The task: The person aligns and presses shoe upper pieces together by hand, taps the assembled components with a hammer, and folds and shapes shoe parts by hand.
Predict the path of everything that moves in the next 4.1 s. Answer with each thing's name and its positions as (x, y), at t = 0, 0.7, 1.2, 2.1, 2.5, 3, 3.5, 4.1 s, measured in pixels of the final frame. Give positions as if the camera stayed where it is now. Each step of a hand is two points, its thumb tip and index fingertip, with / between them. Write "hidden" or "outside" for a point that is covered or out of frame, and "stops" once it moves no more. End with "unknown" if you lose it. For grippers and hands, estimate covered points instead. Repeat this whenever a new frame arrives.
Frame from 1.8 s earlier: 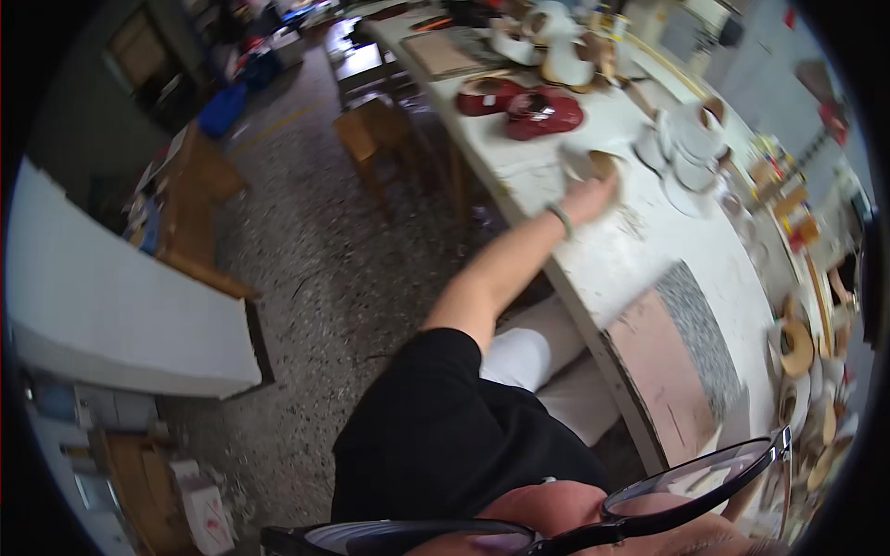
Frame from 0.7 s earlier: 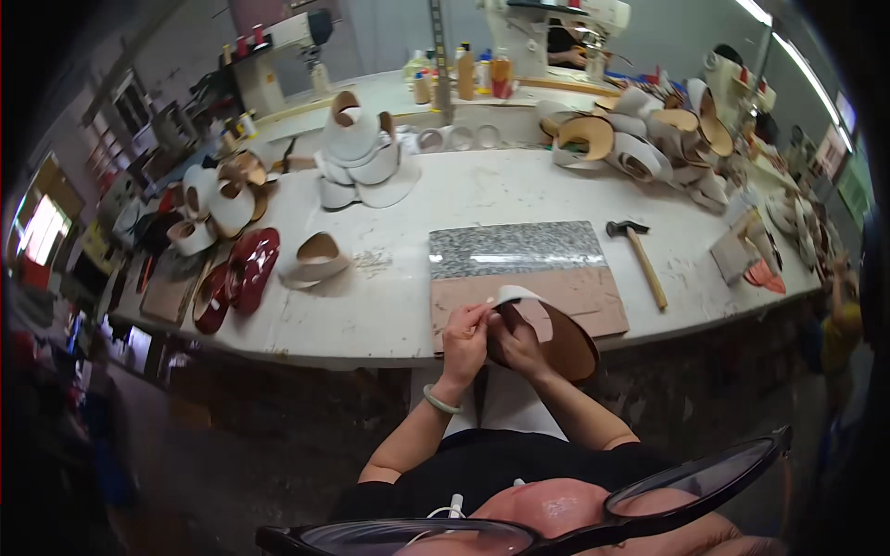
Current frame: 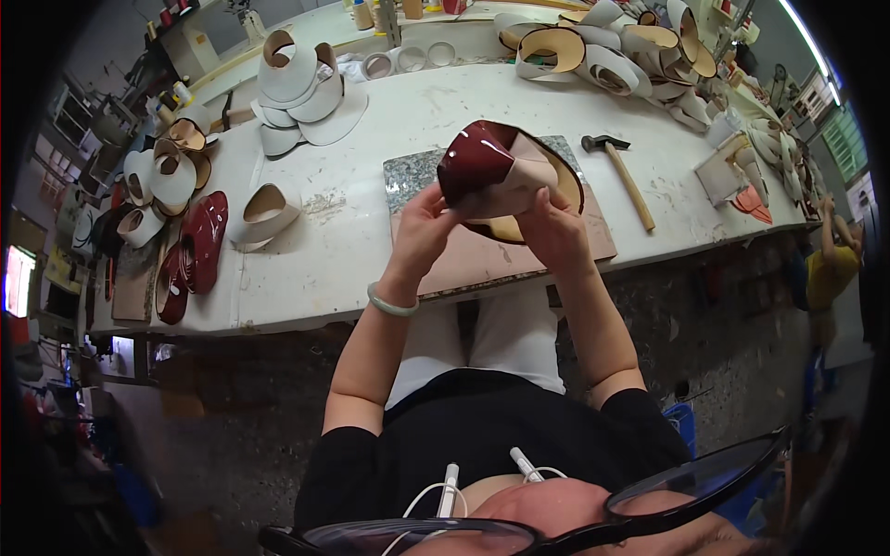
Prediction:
glossy dark red shoe upper with beige lining: (503, 175) (491, 172) (474, 169) (500, 187) (491, 198) (494, 193) (490, 195) (504, 226)
left hand: (471, 196)/(473, 178) (433, 162)/(462, 153) (399, 184)/(429, 173) (467, 242)/(466, 245) (467, 236)/(461, 232) (469, 240)/(456, 230) (480, 229)/(470, 231) (480, 232)/(496, 217)
right hand: (541, 188)/(517, 172) (552, 127)/(521, 128) (492, 173)/(486, 160) (511, 248)/(504, 244) (495, 240)/(505, 231) (493, 243)/(501, 224) (497, 237)/(496, 225) (552, 247)/(540, 243)

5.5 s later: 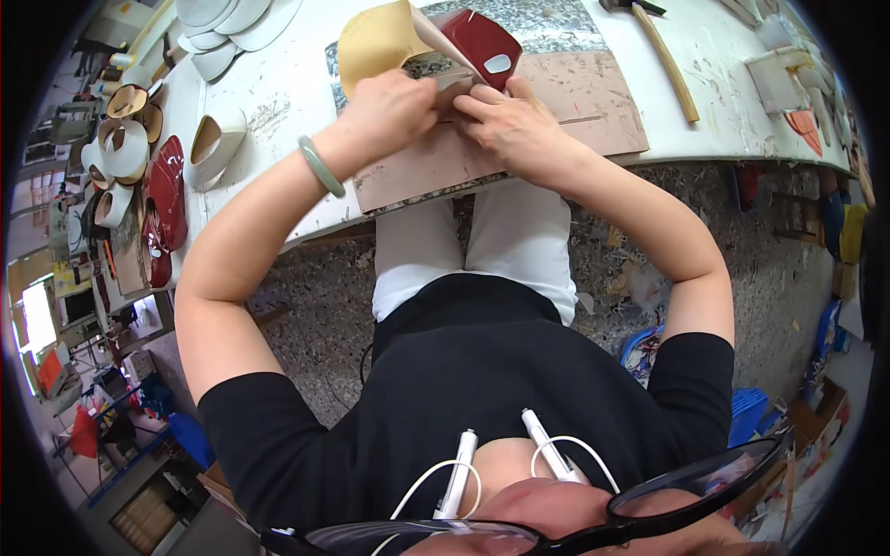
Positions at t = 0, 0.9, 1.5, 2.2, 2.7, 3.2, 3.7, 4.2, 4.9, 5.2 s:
glossy dark red shoe upper with beige lining: (434, 56) (389, 79) (362, 88) (358, 94) (346, 103) (333, 164) (445, 112) (452, 122) (469, 113) (485, 116)
left hand: (434, 112)/(418, 102) (392, 121)/(380, 121) (382, 129)/(370, 124) (374, 135)/(363, 137) (362, 145)/(346, 143) (330, 104)/(339, 98) (447, 124)/(424, 116) (419, 125)/(412, 121) (435, 104)/(429, 98) (460, 96)/(455, 74)
right hand: (488, 143)/(463, 124) (464, 138)/(446, 122) (447, 139)/(429, 130) (433, 144)/(422, 137) (415, 150)/(406, 145) (389, 152)/(388, 145) (464, 91)/(462, 66) (486, 120)/(476, 118) (490, 75)/(511, 83) (519, 146)/(528, 86)

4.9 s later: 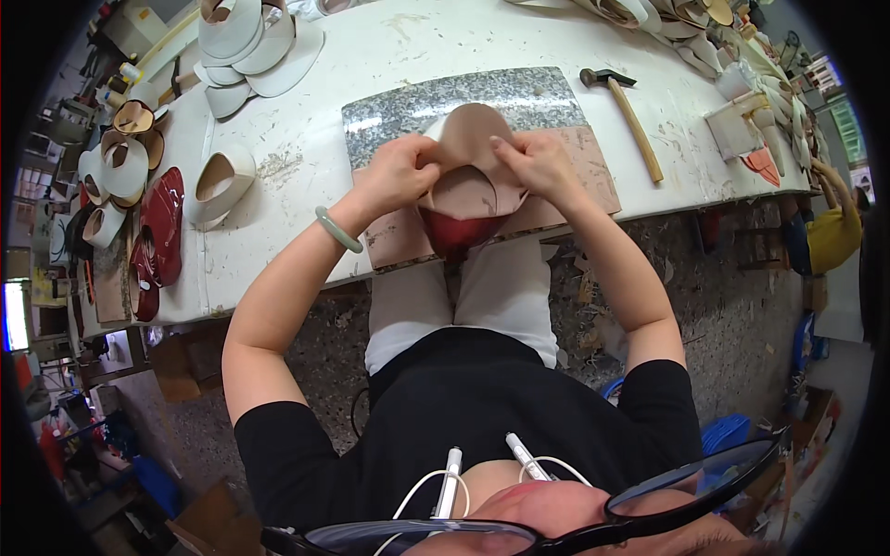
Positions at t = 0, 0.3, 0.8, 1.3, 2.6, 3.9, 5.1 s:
glossy dark red shoe upper with beige lining: (469, 181) (481, 184) (481, 191) (483, 193) (481, 195) (473, 197) (462, 183)
left hand: (441, 172)/(435, 165) (463, 165)/(457, 144) (476, 174)/(462, 163) (472, 171)/(466, 159) (477, 174)/(451, 172) (450, 169)/(420, 164) (423, 170)/(423, 158)
right hand: (490, 148)/(505, 155) (510, 212)/(519, 158) (508, 192)/(526, 181) (520, 218)/(533, 190) (492, 183)/(514, 172) (489, 183)/(469, 164) (499, 208)/(490, 192)

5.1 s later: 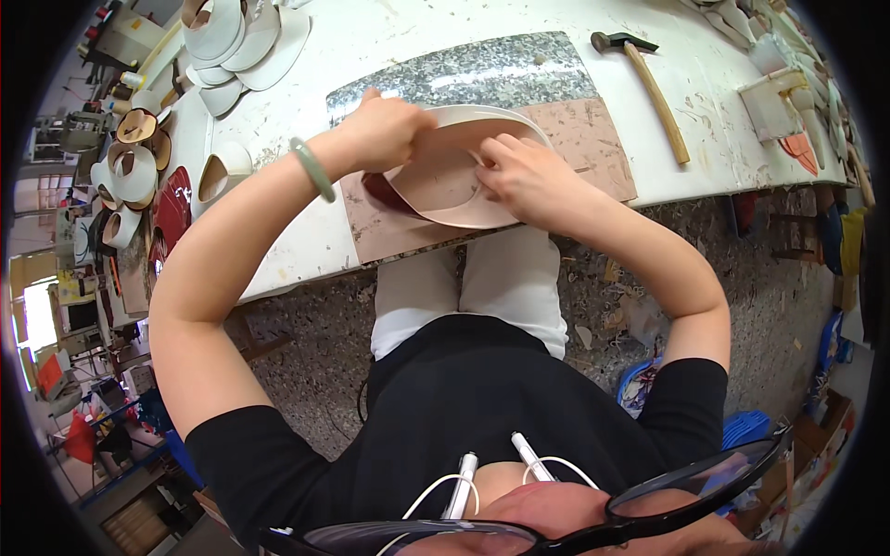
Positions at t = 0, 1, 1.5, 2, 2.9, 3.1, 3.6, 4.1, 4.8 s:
glossy dark red shoe upper with beige lining: (456, 167) (477, 178) (476, 183) (476, 184) (481, 151) (487, 150) (479, 154) (479, 149) (455, 166)
left hand: (413, 155)/(413, 141) (438, 148)/(433, 129) (424, 153)/(434, 134) (422, 142)/(425, 130) (400, 132)/(401, 104) (404, 129)/(406, 103) (392, 137)/(396, 112) (385, 127)/(390, 105) (392, 136)/(397, 110)
right hand: (498, 192)/(489, 175) (483, 175)/(466, 152) (467, 181)/(446, 161) (458, 187)/(437, 168) (425, 152)/(413, 134) (434, 143)/(424, 132) (420, 157)/(412, 135) (456, 191)/(437, 172) (414, 126)/(412, 113)

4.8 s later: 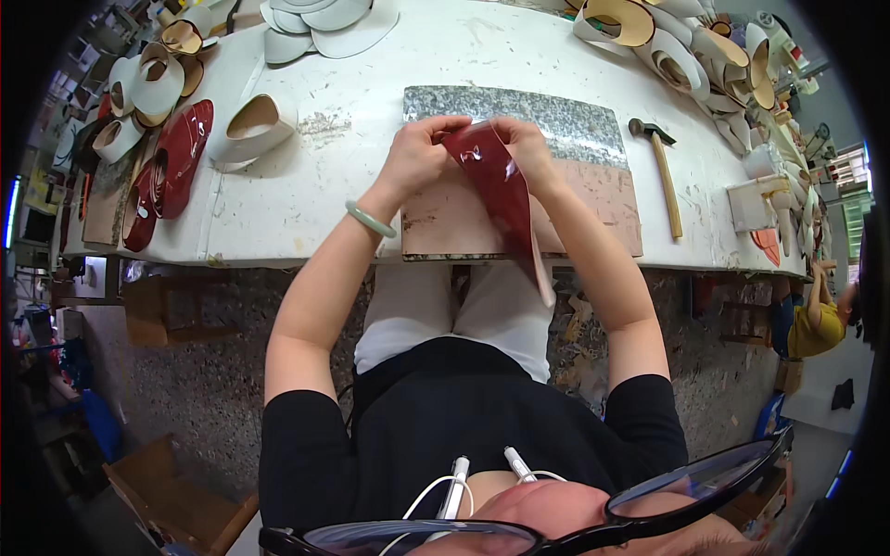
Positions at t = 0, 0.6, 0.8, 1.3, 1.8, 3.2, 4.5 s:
glossy dark red shoe upper with beige lining: (501, 192) (504, 241) (512, 224) (510, 132) (479, 138) (505, 141) (497, 131)
left hand: (456, 147)/(467, 126) (460, 154)/(472, 125) (468, 160)/(474, 126) (435, 104)/(487, 107) (472, 176)/(498, 167) (487, 152)/(485, 157) (490, 180)/(498, 179)
right hand: (475, 145)/(474, 134) (486, 146)/(484, 139) (494, 144)/(484, 133) (544, 112)/(549, 72) (531, 177)/(518, 158) (532, 192)/(528, 178) (518, 186)/(510, 138)

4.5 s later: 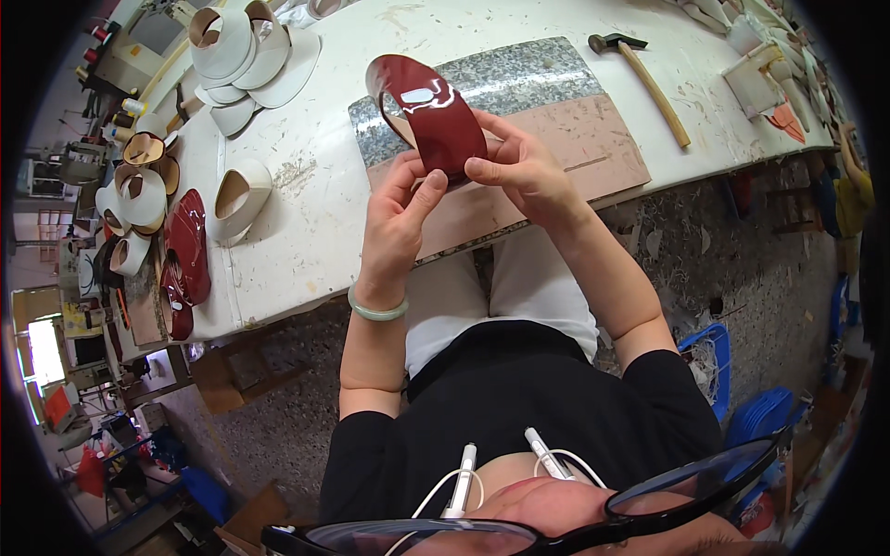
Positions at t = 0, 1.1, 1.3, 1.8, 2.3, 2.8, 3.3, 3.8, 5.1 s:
glossy dark red shoe upper with beige lining: (431, 120) (414, 135) (403, 111) (481, 160) (712, 291) (655, 282) (516, 267) (467, 257) (428, 121)
left hand: (441, 173)/(453, 166) (363, 130)/(413, 114) (379, 125)/(412, 118) (409, 116)/(473, 109) (694, 269)/(711, 271) (648, 260)/(658, 263) (494, 231)/(513, 197) (434, 240)/(446, 196) (455, 221)/(450, 183)
right hand: (471, 167)/(456, 117) (433, 142)/(430, 78) (410, 165)/(426, 68) (488, 148)/(488, 66) (732, 310)/(758, 217) (665, 308)/(693, 241) (533, 205)/(558, 133) (453, 210)/(474, 121) (479, 189)/(468, 58)

